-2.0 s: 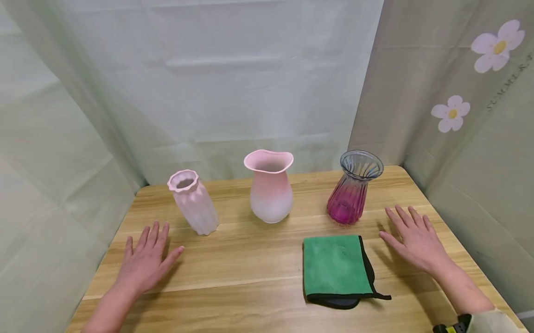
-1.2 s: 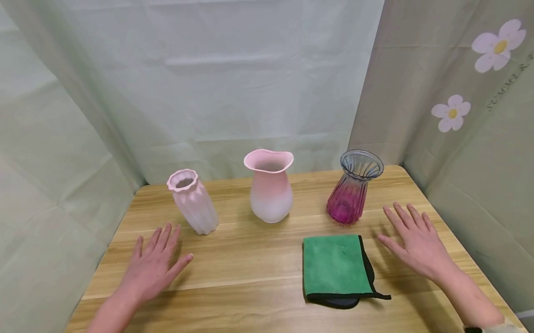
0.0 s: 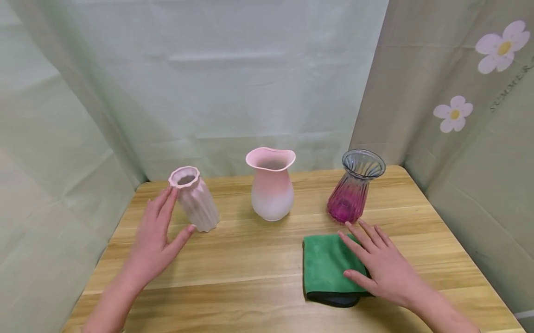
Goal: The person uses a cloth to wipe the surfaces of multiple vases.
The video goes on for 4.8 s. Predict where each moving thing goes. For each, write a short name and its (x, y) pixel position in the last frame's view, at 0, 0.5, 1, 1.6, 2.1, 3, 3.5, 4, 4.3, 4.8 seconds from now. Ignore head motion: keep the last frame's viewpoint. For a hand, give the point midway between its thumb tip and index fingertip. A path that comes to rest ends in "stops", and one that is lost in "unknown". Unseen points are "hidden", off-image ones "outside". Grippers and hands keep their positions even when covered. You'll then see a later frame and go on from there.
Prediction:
green cloth with black trim: (335, 268) (335, 268) (335, 268) (335, 268) (334, 266) (335, 258) (332, 251) (328, 237) (324, 236) (301, 227)
left hand: (177, 208) (162, 183) (170, 181) (178, 183) stops
right hand: (334, 253) (318, 267) (314, 274) (312, 280) (318, 283) (319, 269) (324, 266) (332, 243) (325, 232) (301, 222)

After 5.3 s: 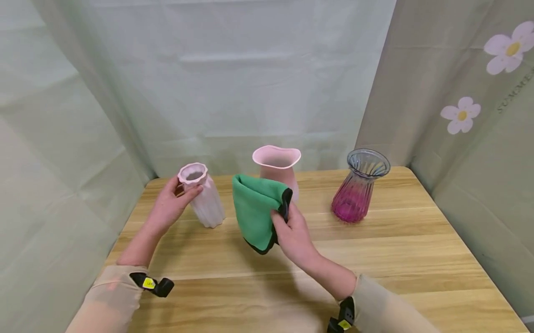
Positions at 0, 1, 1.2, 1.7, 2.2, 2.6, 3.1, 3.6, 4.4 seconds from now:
green cloth with black trim: (259, 210) (222, 187) (219, 186) (219, 197) (217, 196) (216, 196) (217, 202) (221, 207) (212, 189)
right hand: (260, 204) (214, 190) (206, 193) (207, 179) (202, 181) (203, 183) (209, 193) (214, 203) (204, 179)

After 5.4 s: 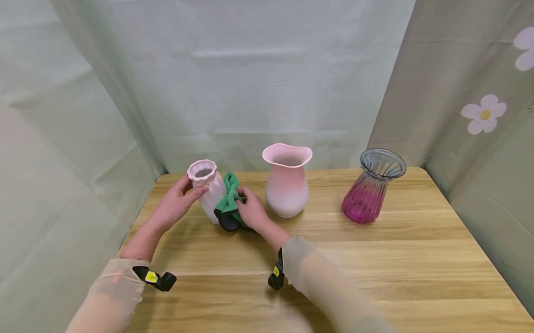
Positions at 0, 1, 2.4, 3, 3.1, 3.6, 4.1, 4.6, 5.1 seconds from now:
green cloth with black trim: (229, 204) (236, 200) (220, 184) (228, 201) (229, 203) (225, 196) (219, 184) (225, 197) (229, 202)
right hand: (225, 197) (233, 192) (215, 172) (223, 192) (224, 196) (220, 185) (213, 174) (221, 187) (225, 195)

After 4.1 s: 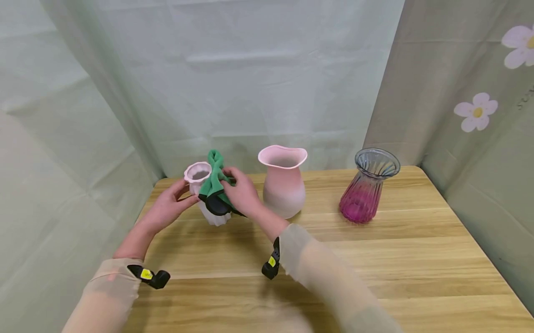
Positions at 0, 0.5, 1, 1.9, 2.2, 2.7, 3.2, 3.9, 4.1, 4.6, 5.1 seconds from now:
green cloth with black trim: (216, 186) (223, 199) (227, 204) (232, 201) (233, 201) (234, 199) (233, 197) (218, 187) (218, 188) (228, 205) (228, 206)
right hand: (210, 177) (219, 190) (223, 197) (228, 193) (229, 192) (230, 190) (230, 188) (211, 176) (212, 176) (223, 196) (224, 197)

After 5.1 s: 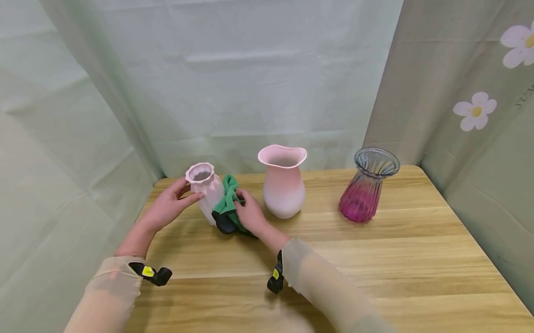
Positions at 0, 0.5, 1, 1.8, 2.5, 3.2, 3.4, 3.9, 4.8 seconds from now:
green cloth with black trim: (228, 206) (219, 188) (219, 189) (227, 206) (217, 186) (233, 187) stops
right hand: (223, 197) (214, 178) (214, 179) (223, 197) (214, 176) (230, 176) stops

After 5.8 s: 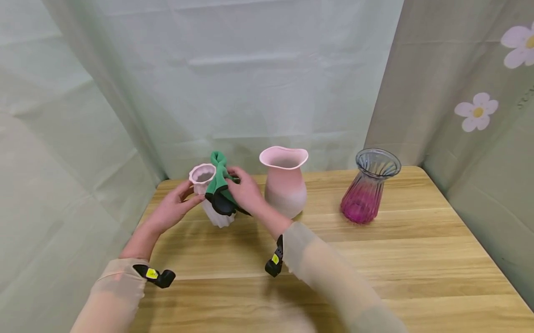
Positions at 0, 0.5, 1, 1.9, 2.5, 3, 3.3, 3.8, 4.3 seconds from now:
green cloth with black trim: (220, 186) (229, 201) (231, 205) (221, 187) (230, 205) (226, 196) (219, 185) (227, 185) (233, 187)
right hand: (214, 174) (223, 190) (225, 195) (217, 176) (227, 197) (222, 185) (215, 175) (224, 175) (230, 177)

